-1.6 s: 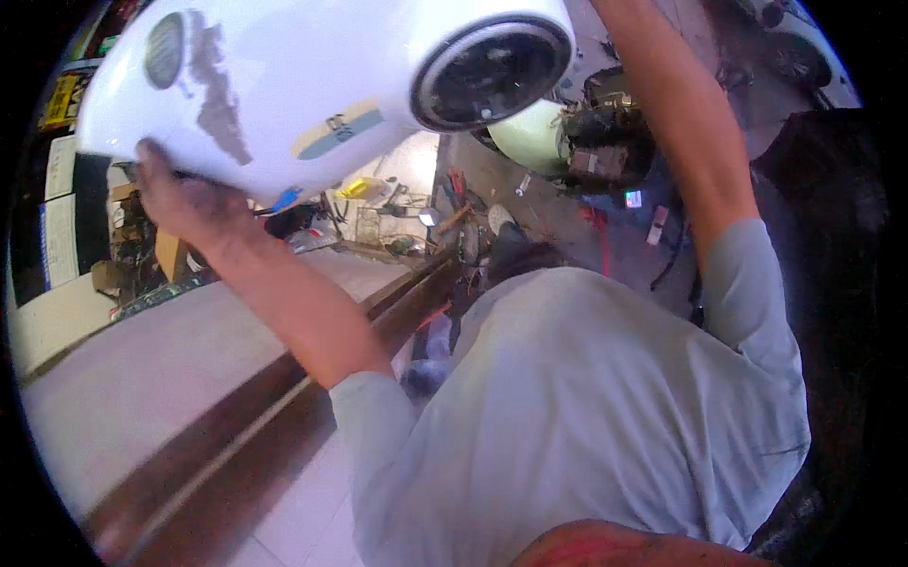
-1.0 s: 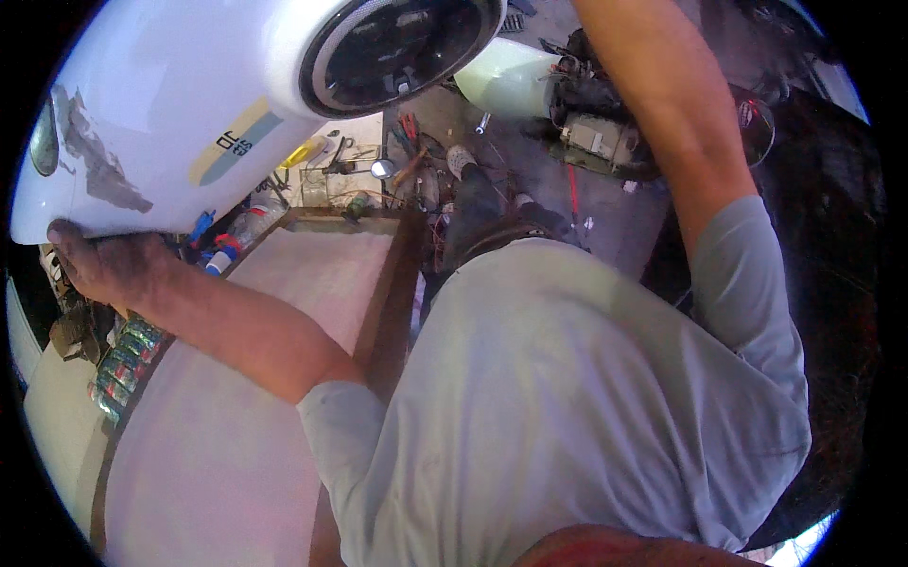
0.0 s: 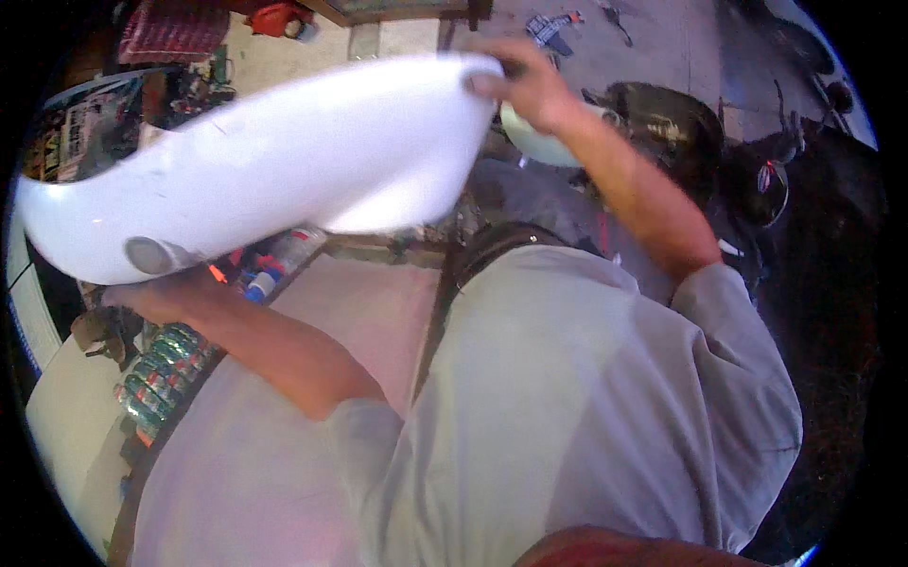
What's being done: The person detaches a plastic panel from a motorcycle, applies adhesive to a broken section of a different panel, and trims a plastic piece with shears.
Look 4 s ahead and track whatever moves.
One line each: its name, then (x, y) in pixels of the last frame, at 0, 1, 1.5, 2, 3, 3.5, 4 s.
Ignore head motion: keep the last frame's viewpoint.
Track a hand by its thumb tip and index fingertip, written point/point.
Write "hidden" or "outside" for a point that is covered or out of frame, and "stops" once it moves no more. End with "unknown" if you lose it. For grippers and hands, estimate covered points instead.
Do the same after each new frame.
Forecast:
white scooter front panel with round headlight: (284, 159) (119, 48) hidden (117, 45) (82, 107) (76, 100) hidden
left hand: (100, 297)/(111, 249) (118, 114)/(144, 111) (96, 122)/(118, 128) unknown

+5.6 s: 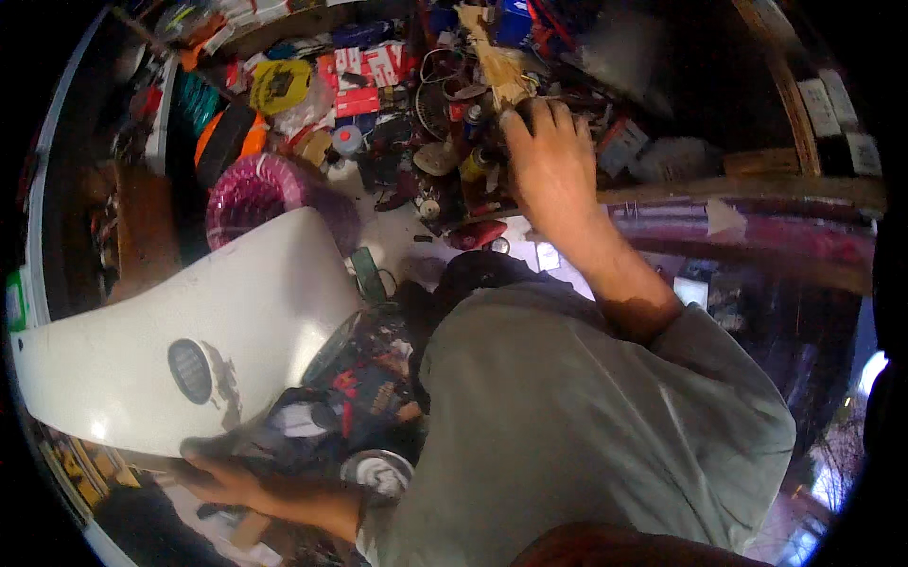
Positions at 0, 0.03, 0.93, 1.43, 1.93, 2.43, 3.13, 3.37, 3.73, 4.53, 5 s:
white scooter front panel with round headlight: (213, 333) (207, 331) (271, 245) (369, 337) (466, 276) (531, 315) (557, 330) (608, 360) (666, 374) (679, 363) (649, 347)
left hand: (185, 450)/(164, 453) (182, 445)/(158, 446) (208, 311)/(211, 311) (366, 342)/(359, 335) (439, 313)/(442, 306) (484, 343)/(479, 337) (526, 368)/(529, 358) (571, 350)/(573, 339) (578, 295)/(574, 295) (664, 324)/(663, 322) (666, 351)/(685, 349)
right hand: (524, 158)/(510, 117) (527, 153)/(513, 111) (496, 263)/(494, 244) (454, 355)/(438, 325) (477, 345)/(474, 322) (573, 388)/(573, 373) (586, 384)/(587, 373) (616, 408)/(621, 398) (648, 387)/(644, 392) (671, 349)/(666, 357) (645, 318)/(644, 322)

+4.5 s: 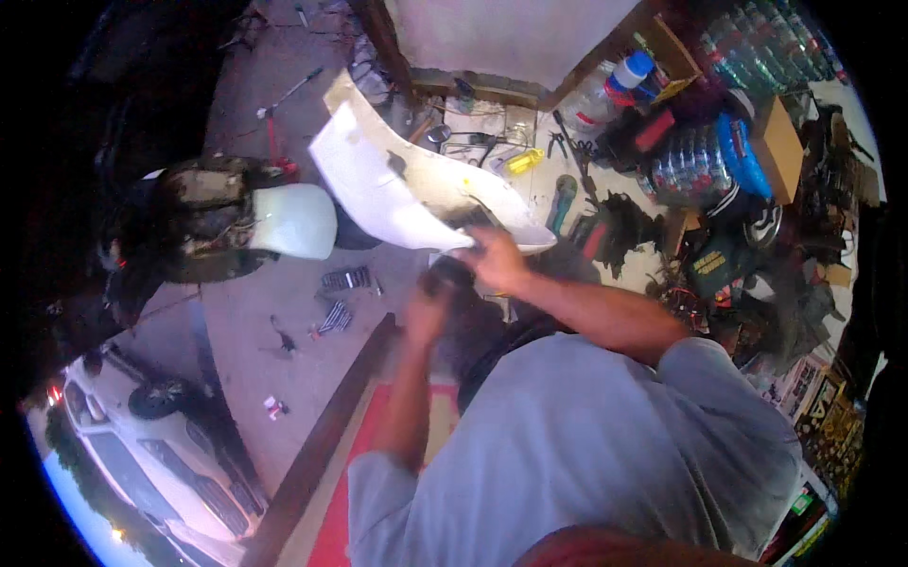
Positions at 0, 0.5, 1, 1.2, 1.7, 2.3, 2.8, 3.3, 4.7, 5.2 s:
white scooter front panel with round headlight: (418, 191) (422, 186) (422, 193) (433, 192) (440, 193) (446, 193) (472, 205) (470, 213) (457, 208) (457, 209)
small red glue bottle with yellow label: hidden hidden hidden hidden hidden (486, 195) (480, 209) hidden (479, 217) (475, 224)
yellow plastic pump bottle: (522, 163) (522, 163) (515, 165) (530, 162) (556, 160) stops
small white plastic fragment: hidden hidden hidden hidden hidden (460, 169) (445, 203) (452, 213) hidden hidden
left hand: (446, 291)/(432, 277) (400, 182)/(349, 170) (389, 221)/(351, 218) (395, 218)/(356, 214) (403, 226)/(369, 216) (439, 201)/(411, 180) (447, 215)/(428, 202) (451, 215)/(429, 206) (466, 218)/(441, 192) (474, 219)/(442, 190)
right hand: (456, 254)/(462, 229) (418, 239)/(419, 229) (527, 164)/(521, 158) (549, 157)/(550, 155) (501, 164)/(506, 156) (465, 169)/(457, 162) (454, 203)/(438, 189) (458, 214)/(443, 200) stops

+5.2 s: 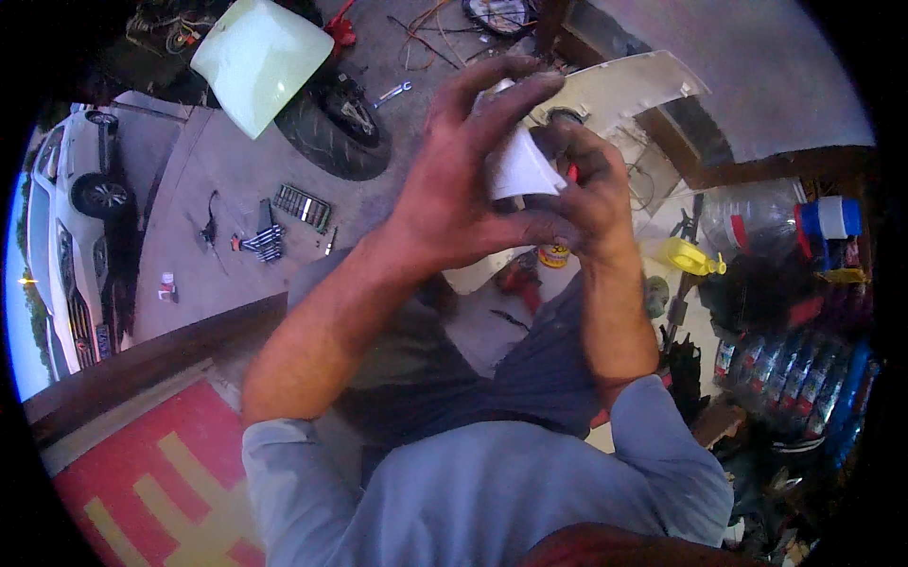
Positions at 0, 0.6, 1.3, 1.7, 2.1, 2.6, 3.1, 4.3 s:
white scooter front panel with round headlight: (546, 170) (625, 151) (619, 157) (509, 159) (542, 129) (605, 168) (592, 173) (590, 166)
small red glue bottle with yellow label: (555, 249) (485, 254) (584, 194) (580, 187) hidden hidden hidden hidden
small red glue cap: (572, 173) (469, 177) hidden hidden hidden hidden hidden hidden
left hand: (560, 237)/(551, 82) (455, 193)/(368, 92) (330, 208)/(303, 185) (291, 193)/(273, 182) (253, 178)/(258, 180) (440, 194)/(436, 197) (442, 175)/(441, 181) (452, 157)/(448, 163)
right hand: (538, 186)/(531, 144) (418, 190)/(404, 177) (522, 134)/(523, 125) (556, 146)/(564, 141) (606, 71)/(614, 67) (650, 115)/(655, 118) (645, 118)/(652, 120) (652, 106)/(654, 106)

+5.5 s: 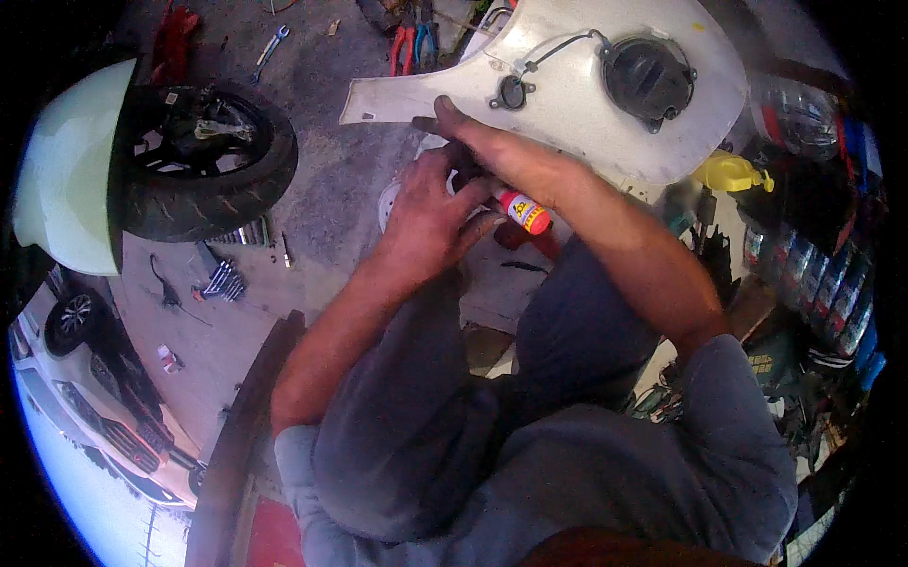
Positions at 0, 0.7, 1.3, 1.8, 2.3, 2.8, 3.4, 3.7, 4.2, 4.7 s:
small red glue bottle with yellow label: (525, 211) (401, 147) hidden (241, 165) (332, 140) (330, 150) (330, 146) (330, 145) (349, 150) (341, 151)
small white plastic fragment: hidden hidden (521, 459) (407, 88) (380, 117) (381, 120) (376, 115) (380, 117) (383, 131) (383, 134)
left hand: (490, 224)/(486, 180) (401, 180)/(389, 161) unknown
right hand: (437, 102)/(415, 134) (498, 68)/(491, 56) (649, 420)/(429, 255) (394, 94)/(400, 84) (385, 120)/(390, 106) (384, 127)/(389, 112) (386, 124)/(387, 105) (390, 128)/(385, 104) (396, 144)/(391, 123) (404, 145)/(388, 124)

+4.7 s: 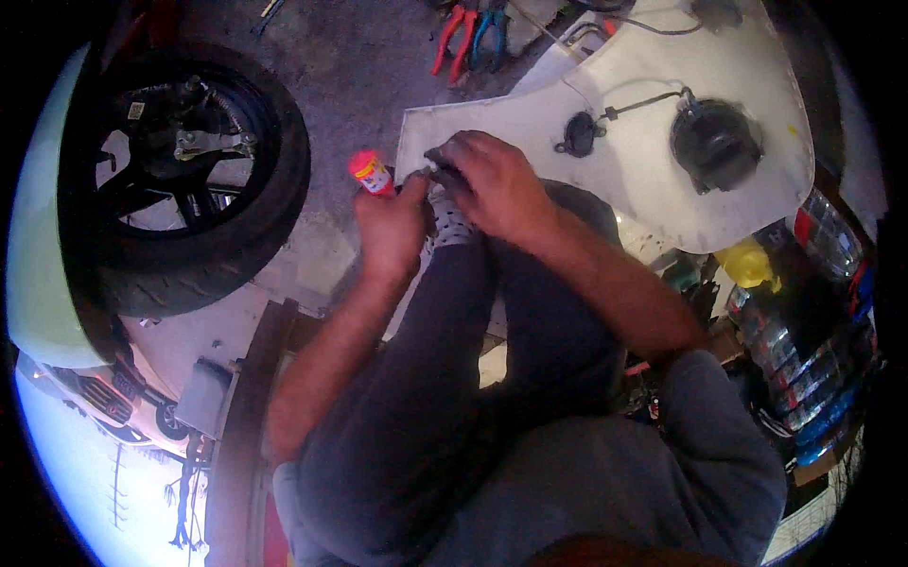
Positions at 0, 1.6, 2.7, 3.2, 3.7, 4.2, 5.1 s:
small red glue bottle with yellow label: (372, 173) (488, 254) (486, 166) (461, 178) (458, 185) (461, 186) (469, 164)
small red glue cap: hidden (459, 261) (370, 189) hidden hidden hidden hidden
left hand: (425, 174)/(422, 193) (457, 266)/(445, 252) (370, 199)/(352, 185) (414, 194)/(437, 145) (416, 186)/(438, 153) (416, 184)/(439, 155) (419, 183)/(441, 148)
right hand: (452, 182)/(438, 154) (504, 250)/(490, 240) (477, 184)/(490, 147) (461, 195)/(465, 158) (462, 201)/(462, 164) (462, 204)/(460, 165) (460, 179)/(466, 149)

